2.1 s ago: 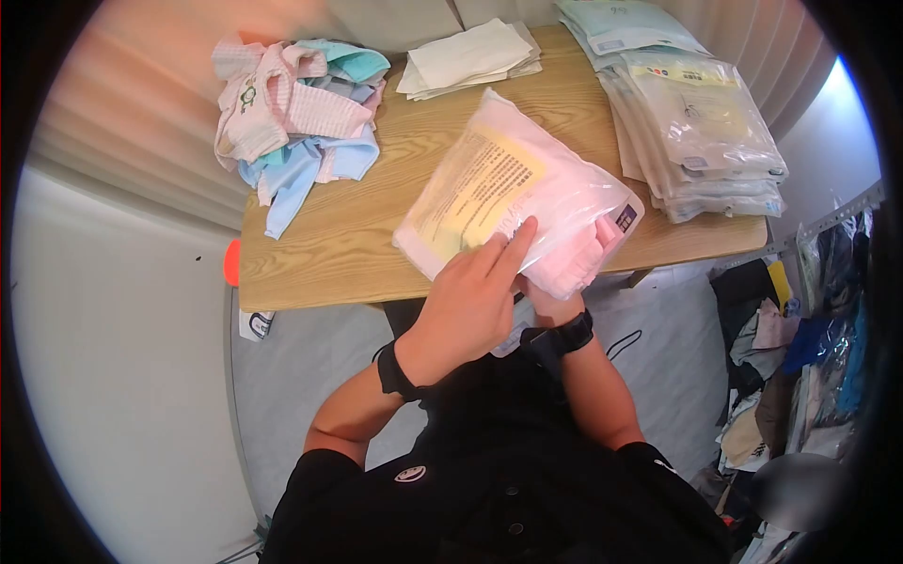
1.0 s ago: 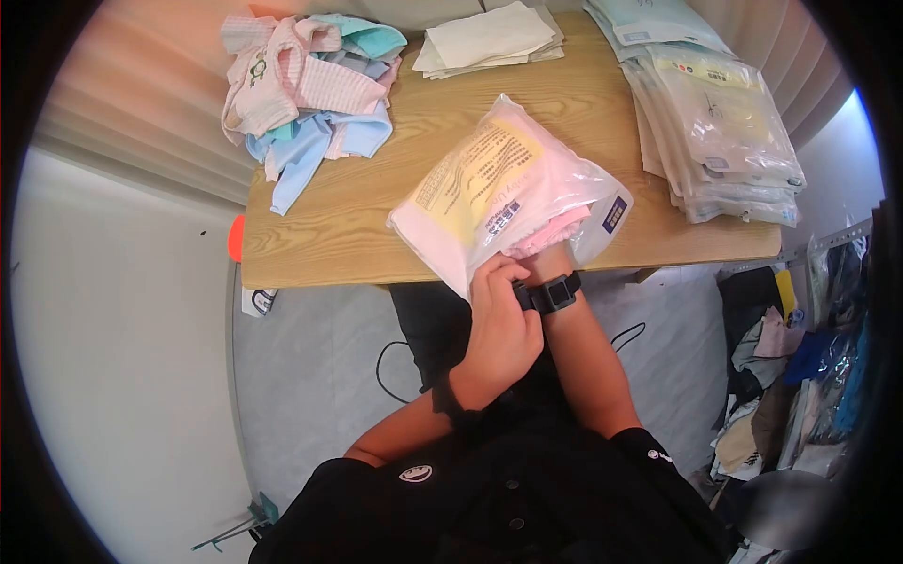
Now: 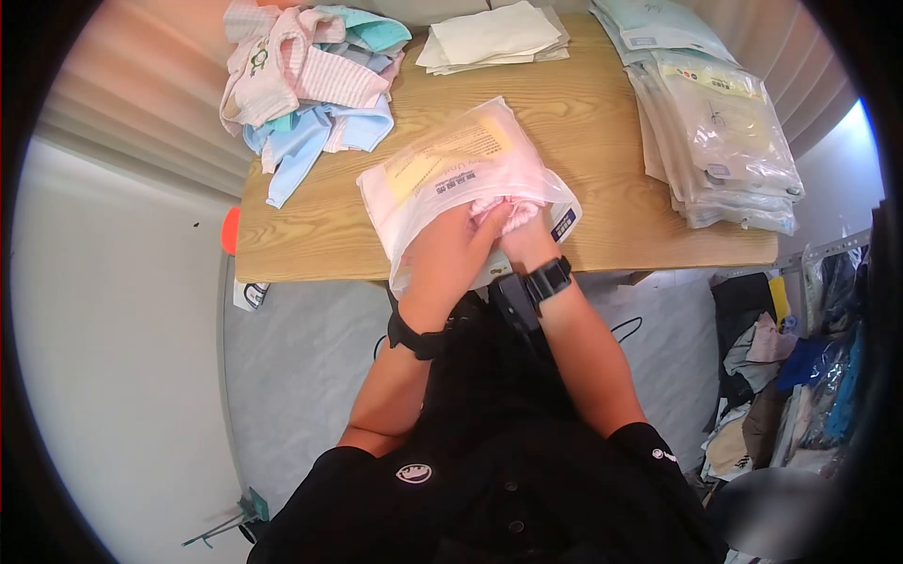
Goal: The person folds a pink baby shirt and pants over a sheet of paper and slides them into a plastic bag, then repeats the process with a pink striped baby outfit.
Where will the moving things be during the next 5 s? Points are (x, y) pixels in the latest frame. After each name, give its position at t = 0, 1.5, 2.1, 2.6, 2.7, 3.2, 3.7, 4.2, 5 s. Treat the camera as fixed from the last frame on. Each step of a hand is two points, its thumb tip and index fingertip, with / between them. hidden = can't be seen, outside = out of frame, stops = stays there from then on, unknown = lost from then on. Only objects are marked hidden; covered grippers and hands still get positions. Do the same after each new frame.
clear plastic bag with yellow label: (459, 180) (438, 163) (495, 169) (520, 180) (516, 184) (495, 176) (487, 176) (480, 174) (460, 167)
folded pink baby outfit: (473, 180) (441, 173) (504, 173) (516, 180) (513, 184) (494, 179) (486, 180) (479, 178) (455, 175)
left hand: (507, 215)/(489, 190) (450, 233)/(440, 197) (464, 219)/(476, 185) (508, 256)/(529, 233) (482, 238)/(502, 212) (431, 234)/(446, 205) (422, 235)/(439, 208) (413, 232)/(421, 202) (386, 206)/(392, 186)
right hand: (516, 165)/(477, 167) (455, 189)/(448, 179) (457, 207)/(469, 176) (482, 191)/(496, 159) (478, 190)/(491, 158) (443, 205)/(451, 166) (439, 199)/(446, 161) (438, 193)/(445, 155) (432, 243)/(422, 204)

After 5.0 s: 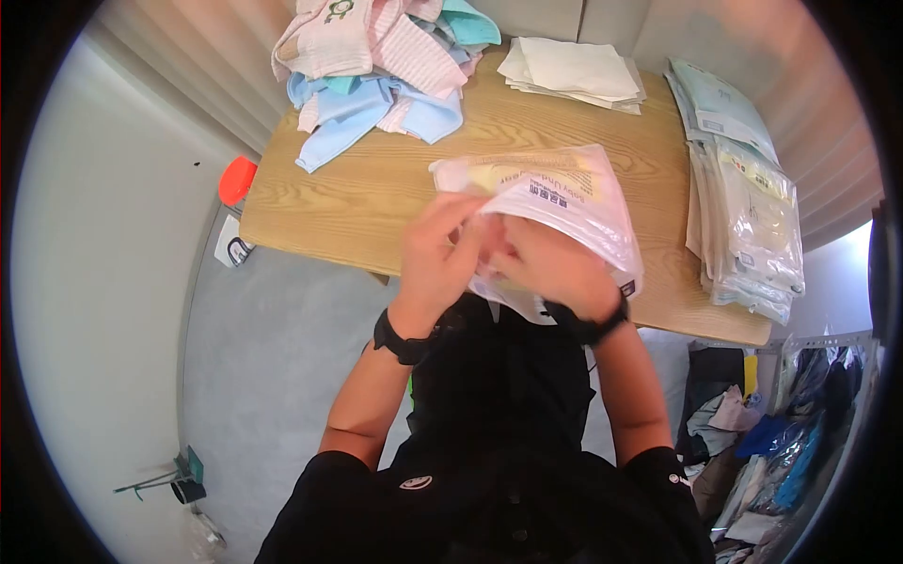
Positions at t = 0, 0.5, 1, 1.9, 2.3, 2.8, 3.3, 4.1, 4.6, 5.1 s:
clear plastic bag with yellow label: (550, 197) (567, 183) (562, 221) (746, 127) (733, 106) (728, 101) stops
folded pink baby outfit: (546, 204) (563, 205) (564, 217) (744, 120) (732, 100) stops
pink striped baby shirt with green print: (360, 34) (360, 34) (360, 34) (360, 34) (360, 34) (360, 34) (360, 34) (375, 12) (520, 162) (552, 246)
pink striped baby garment: hidden hidden hidden hidden hidden hidden hidden (443, 38) (451, 73) (463, 128)
left hand: (480, 216)/(490, 197) (523, 219)/(543, 197) (491, 322)/(533, 294) (498, 226)/(499, 206) (496, 222)/(498, 211) (488, 222)/(489, 211) (380, 44)/(382, 12) outside (529, 142)/(542, 89) (541, 295)/(572, 290)
right hand: (500, 264)/(495, 220) (600, 232)/(603, 209) (569, 326)/(566, 287) (764, 154)/(763, 153) (749, 131)/(745, 130) (759, 137)/(753, 154) (598, 276)/(601, 269) (607, 263)/(608, 258) (566, 274)/(628, 200) (596, 298)/(588, 258)

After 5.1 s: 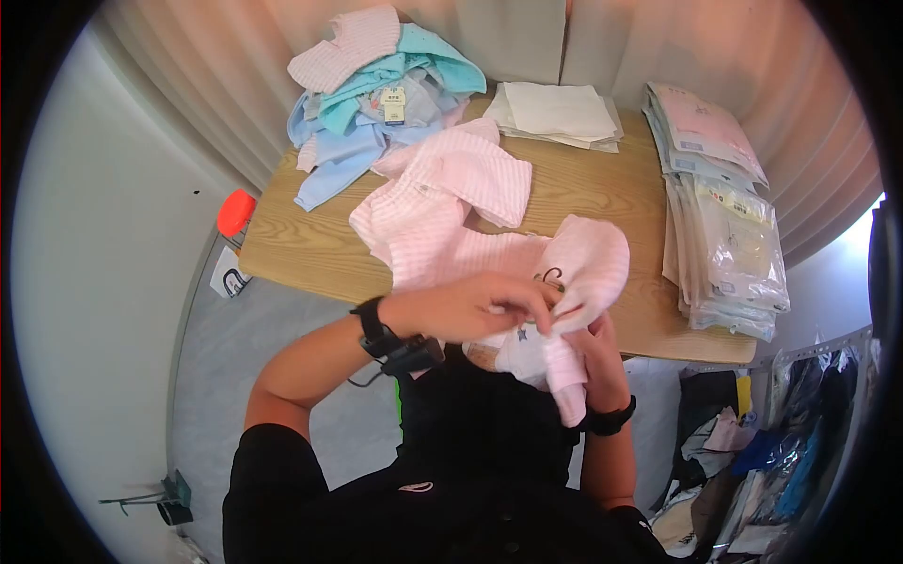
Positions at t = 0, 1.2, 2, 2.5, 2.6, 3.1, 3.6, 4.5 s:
pink striped baby shirt with green print: (529, 282) (542, 214) (543, 267) (541, 254) (537, 255) (534, 253) (521, 239) (523, 258)
pink striped baby garment: (444, 176) (365, 180) (358, 183) stops
white paper sheet: (556, 110) (556, 110) (556, 110) (556, 110) (556, 110) (556, 110) (556, 110) (569, 174)
left hand: (516, 325)/(543, 320) (321, 182)/(313, 146) (466, 301)/(470, 280) (464, 269)/(481, 238) (467, 269)/(482, 239) (454, 267)/(458, 229) (441, 260)/(417, 208) (440, 257)/(418, 207)
right hand: (569, 327)/(563, 291) (516, 275)/(528, 223) (603, 349)/(604, 295) (605, 283)/(618, 230) (605, 277)/(615, 226) (625, 228)/(645, 198) (577, 176)/(569, 146) (585, 118)/(569, 101)

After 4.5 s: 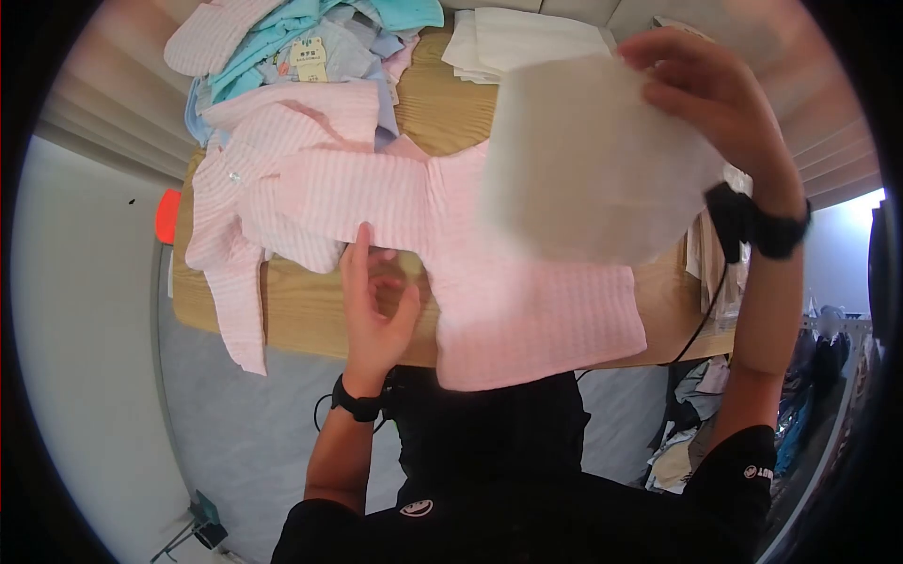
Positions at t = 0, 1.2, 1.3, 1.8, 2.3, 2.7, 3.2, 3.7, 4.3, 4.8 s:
pink striped baby shirt with green print: (529, 282) (525, 269) (527, 268) (532, 259) (520, 260) (526, 266) (551, 243) (577, 240) stops
white paper sheet: (593, 158) (522, 237) (524, 236) (538, 249) (538, 249) (525, 280) (549, 268) (561, 259) (561, 259) (538, 266)
clear plastic bag with yellow label: (754, 227) (754, 227) (754, 227) (754, 227) (754, 227) (754, 227) (754, 227) (762, 235) (699, 266) (676, 254)
left hand: (411, 290)/(367, 226) (458, 332)/(458, 274) (460, 331)/(466, 280) (476, 316)/(485, 270) (476, 319)/(483, 267) (462, 386)/(456, 327) (429, 329)/(408, 290) (426, 340)/(408, 322) (508, 375)/(490, 352) (610, 343)/(628, 353)
right hand: (645, 91)/(617, 57) (585, 310)/(592, 259) (585, 312)/(591, 261) (664, 249)/(679, 208) (566, 313)/(565, 242) (607, 367)/(613, 303) (617, 317)/(629, 283) (738, 277)/(750, 254) (671, 438)/(677, 446) (811, 415)/(826, 414)

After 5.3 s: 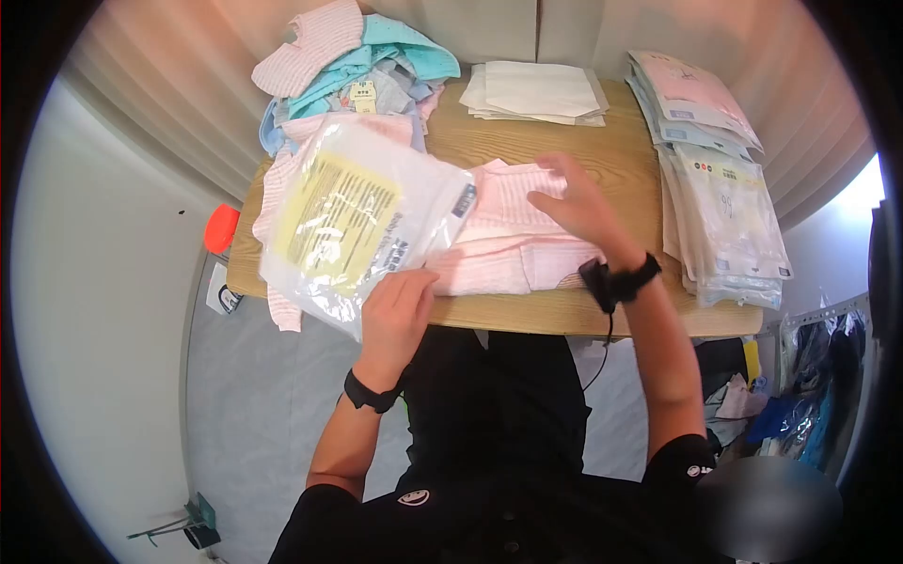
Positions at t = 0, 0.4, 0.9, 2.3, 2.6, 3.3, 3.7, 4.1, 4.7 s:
pink striped baby shirt with green print: (515, 233) (514, 253) (542, 313) (502, 361) (499, 362) (494, 363) (495, 361) (495, 363) (517, 358)
white paper sheet: (515, 248) (510, 257) (524, 302) (501, 350) (498, 349) (493, 352) (492, 353) (490, 349) (519, 348)
clear plastic bag with yellow label: (360, 226) (345, 233) (346, 242) (341, 236) (334, 237) (332, 235) (332, 235) (335, 236) (489, 204)
left hand: (428, 292)/(432, 275) (388, 294)/(380, 272) (514, 337)/(498, 288) (362, 300)/(366, 266) (364, 296)/(362, 267) (357, 297)/(353, 266) (351, 299)/(351, 263) (350, 292)/(352, 271) (457, 317)/(466, 285)
right hand: (533, 195)/(540, 162) (548, 228)/(547, 184) (579, 333)/(579, 315) (543, 386)/(529, 367) (541, 388)/(525, 368) (537, 390)/(521, 371) (537, 390)/(520, 372) (538, 390)/(521, 372) (560, 388)/(547, 365)

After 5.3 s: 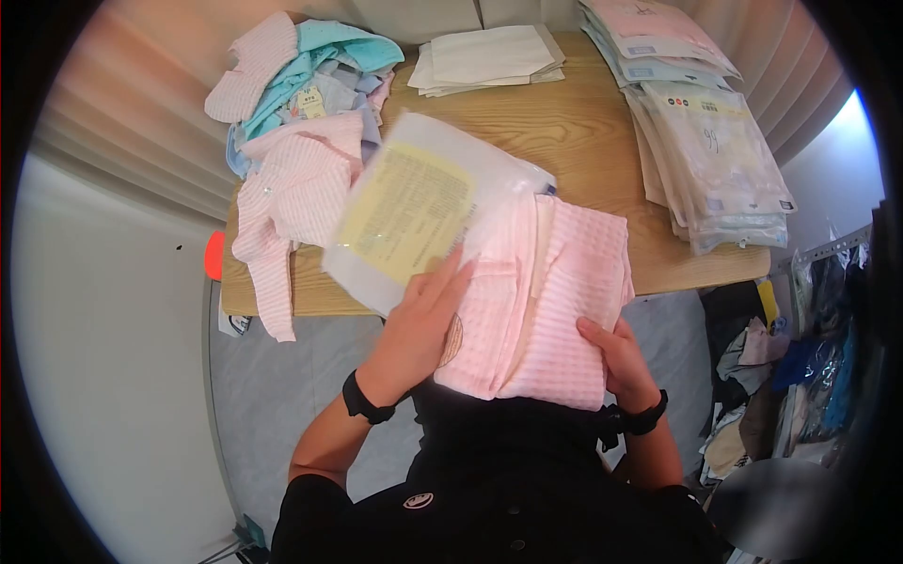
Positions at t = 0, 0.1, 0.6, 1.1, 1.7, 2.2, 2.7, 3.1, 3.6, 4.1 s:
pink striped baby shirt with green print: (531, 299) (532, 299) (557, 272) (560, 261) (554, 246) (550, 253) (552, 246) (542, 258) (549, 252) (548, 251)
white paper sheet: (535, 289) (533, 289) (540, 255) (553, 251) (540, 242) (537, 249) (538, 230) (525, 252) hidden hidden
clear plastic bag with yellow label: (430, 211) (440, 216) (448, 211) (454, 201) (441, 200) (441, 199) (446, 185) (446, 205) (454, 207) (459, 202)
left hand: (442, 316)/(465, 265) (451, 324)/(476, 274) (455, 337)/(493, 286) (457, 326)/(493, 310) (478, 322)/(494, 277) (465, 323)/(490, 276) (450, 306)/(477, 276) (464, 326)/(496, 280) (485, 341)/(508, 279) (482, 306)/(479, 273)
right hand: (580, 321)/(571, 302) (581, 318)/(573, 298) (588, 296)/(587, 276) (598, 285)/(603, 262) (592, 261)/(611, 220) (591, 276)/(599, 237) (584, 279)/(597, 243) (572, 291)/(588, 256) (576, 286)/(591, 250) (578, 285)/(593, 251)

